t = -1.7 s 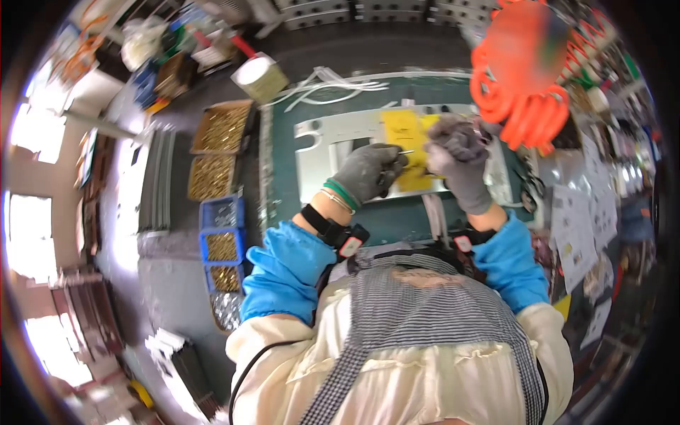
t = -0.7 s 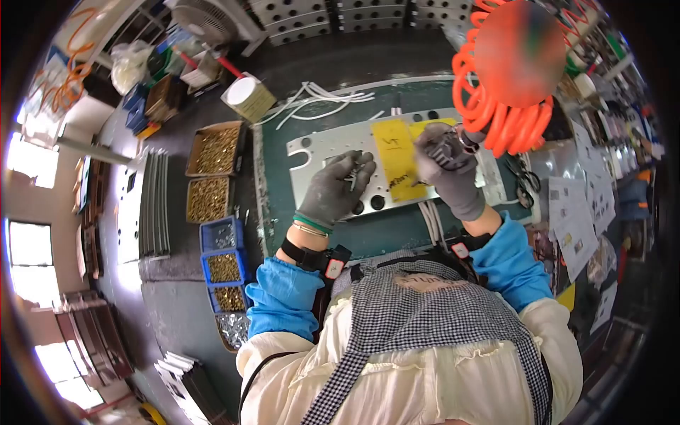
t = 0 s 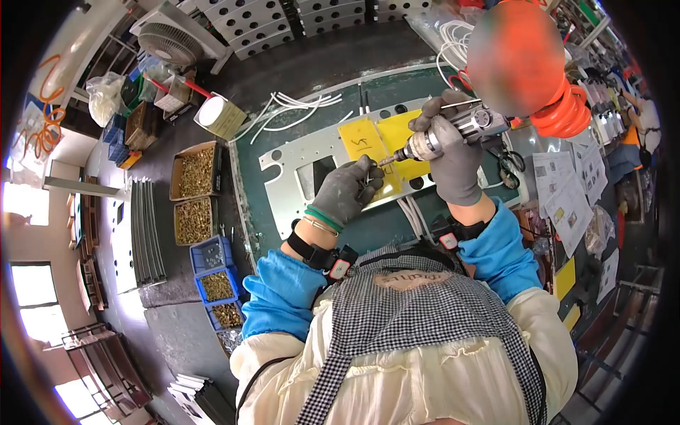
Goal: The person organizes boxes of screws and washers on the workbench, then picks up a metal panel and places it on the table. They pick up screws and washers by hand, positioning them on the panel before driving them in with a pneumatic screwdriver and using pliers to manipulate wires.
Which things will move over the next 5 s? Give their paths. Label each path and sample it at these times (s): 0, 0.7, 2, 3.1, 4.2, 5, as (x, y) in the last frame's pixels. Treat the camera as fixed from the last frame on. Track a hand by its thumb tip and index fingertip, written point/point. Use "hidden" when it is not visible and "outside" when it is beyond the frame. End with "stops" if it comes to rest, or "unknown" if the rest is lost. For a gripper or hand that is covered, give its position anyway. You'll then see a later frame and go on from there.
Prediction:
pneumatic screwdriver with orange coiled hose: (452, 133) (454, 153) (457, 121) (404, 86) (350, 67) (333, 56)
handful of small silver fasteners: (371, 173) hidden (357, 175) (346, 162) hidden hidden
left hand: (361, 159)/(373, 165) (388, 184)/(389, 178) (364, 171)/(369, 162) (345, 164)/(352, 155) (342, 162)/(347, 158) (357, 167)/(351, 154)
right hand: (438, 124)/(443, 94) (425, 154)/(433, 127) (437, 105)/(443, 72) (391, 78)/(394, 57) (325, 77)/(332, 56) (310, 71)/(314, 50)

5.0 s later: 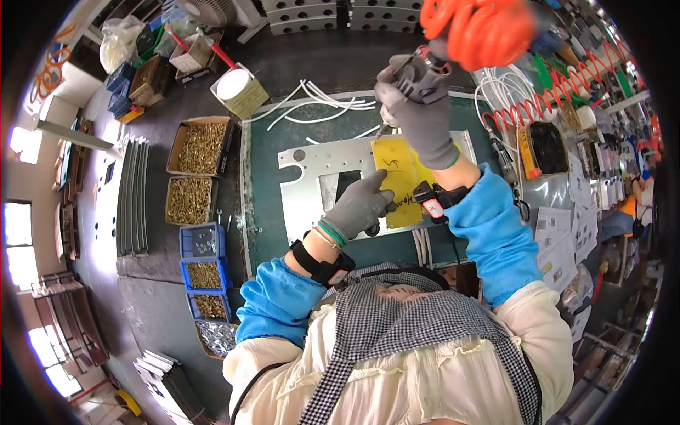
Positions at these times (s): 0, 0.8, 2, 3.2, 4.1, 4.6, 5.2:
pneumatic screwdriver with orange coiled hose: (414, 80) (509, 176) (480, 184) stops
left hand: (390, 195)/(382, 175) (360, 217)/(370, 204) (436, 250)/(437, 254) (416, 252)/(420, 245) (544, 223)/(544, 223) (506, 220)/(512, 214) (465, 246)/(467, 231)
right hand: (382, 85)/(392, 63) (504, 195)/(512, 181) (513, 276)/(513, 263) (506, 256)/(503, 248) (537, 262)/(531, 259) (518, 248)/(516, 245) (513, 256)/(512, 247)

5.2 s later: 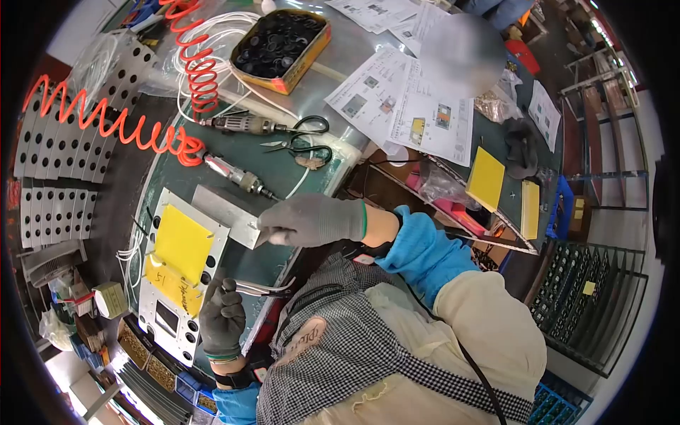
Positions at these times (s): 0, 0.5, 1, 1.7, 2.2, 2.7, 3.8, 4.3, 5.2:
pneumatic screwdriver with orange coiled hose: (237, 175) (237, 175) (237, 175) (221, 145) (189, 339) (198, 347) (249, 249) (255, 220) (157, 329)
handful of small silver fasteners: hidden hidden (220, 328) (211, 353) (203, 360) (195, 365) hidden hidden (205, 353)
left hand: (219, 296)/(220, 271) (213, 293)/(222, 284) (218, 331)/(218, 313) (210, 359)/(208, 345) (210, 364)/(214, 357) (192, 367)/(195, 355) (211, 271)/(221, 256) (216, 261)/(227, 248) (188, 346)/(194, 331)
right hand: (276, 241)/(270, 232) (275, 222)/(270, 212) (244, 169)/(238, 152) (225, 168)/(210, 141) (177, 362)/(148, 330) (187, 367)/(157, 339) (223, 296)/(196, 249) (227, 251)/(210, 204) (149, 349)/(125, 328)

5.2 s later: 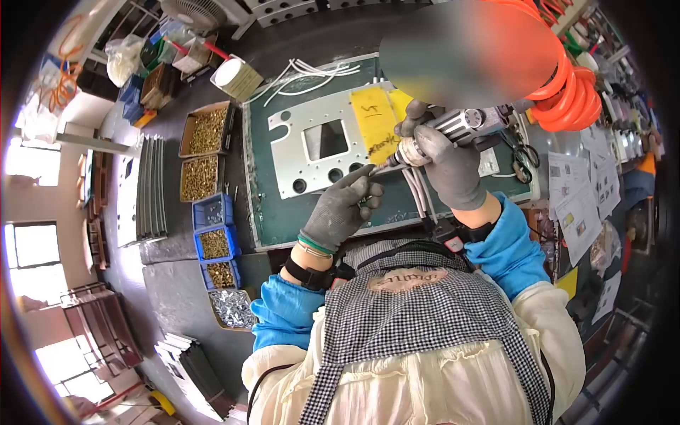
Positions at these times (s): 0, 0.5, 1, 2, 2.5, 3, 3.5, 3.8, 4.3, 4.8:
pneumatic screwdriver with orange coiled hose: (444, 133) (381, 133) (369, 121) (334, 122) (313, 130) (297, 139) (461, 98) (548, 161) (531, 155) (497, 152)
handful of small silver fasteners: (363, 200) (326, 212) (324, 204) hidden hidden hidden hidden hidden hidden hidden
left hand: (363, 177)/(377, 174) (321, 196)/(335, 196) (322, 205)/(334, 202) (316, 205)/(321, 198) (287, 203)/(295, 196) (287, 209)/(296, 201) (249, 207)/(260, 202) (246, 174)/(251, 160) (273, 149)/(285, 136) (323, 176)/(318, 180)
right hand: (420, 132)/(426, 92) (345, 136)/(349, 104) (333, 138)/(334, 110) (300, 136)/(300, 106) (281, 148)/(278, 116) (264, 163)/(260, 135) (428, 89)/(428, 61) (534, 153)/(535, 147) (517, 167)/(524, 155) (497, 172)/(507, 153)

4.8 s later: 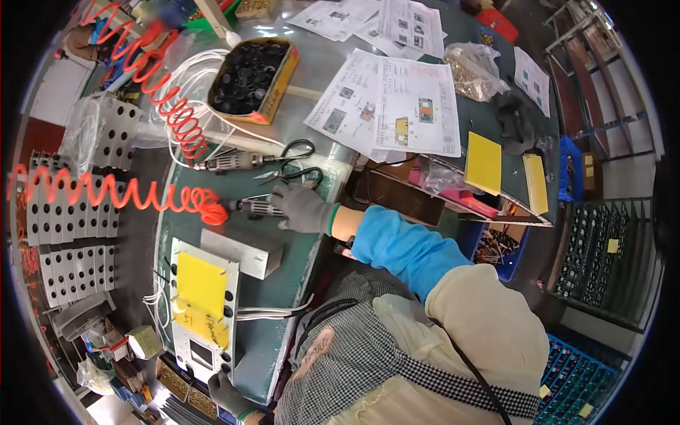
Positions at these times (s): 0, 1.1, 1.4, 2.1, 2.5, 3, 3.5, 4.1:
left hand: (219, 373)/(222, 374) (217, 376)/(222, 378) (217, 375)/(223, 378) (217, 376)/(223, 378) (217, 374)/(222, 376) (218, 374)/(223, 377) (212, 383)/(220, 381) outside/(250, 420)
right hand: (283, 225)/(271, 198) (295, 226)/(277, 201) (294, 224)/(276, 199) (295, 223)/(278, 201) (295, 223)/(278, 200) (293, 222)/(277, 197) (289, 220)/(273, 200) (292, 189)/(282, 169)

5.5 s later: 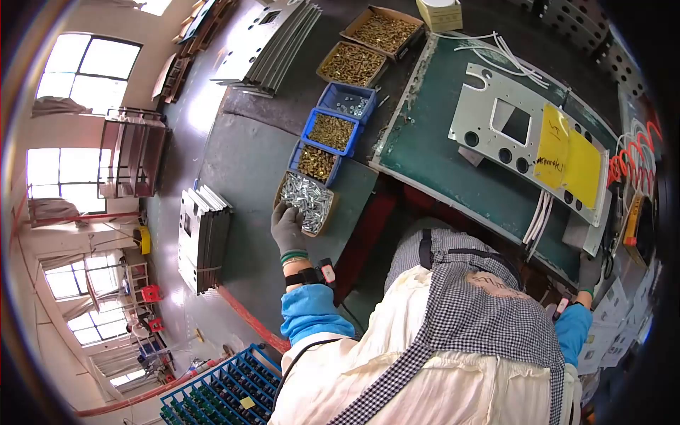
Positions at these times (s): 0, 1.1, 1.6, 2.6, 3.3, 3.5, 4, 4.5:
left hand: (290, 209)/(285, 201) (319, 151)/(320, 147) (335, 129)/(330, 123) (472, 118)/(466, 106) (468, 119)/(469, 120) (466, 117)/(463, 123) (479, 66)/(481, 73) (483, 72)/(482, 77)
right hand: (586, 251)/(600, 243) (584, 252)/(599, 247) (582, 252)/(596, 248) (584, 256)/(599, 248) (569, 278)/(579, 273) (550, 295)/(559, 290) (551, 301)/(558, 296) (588, 228)/(600, 213)

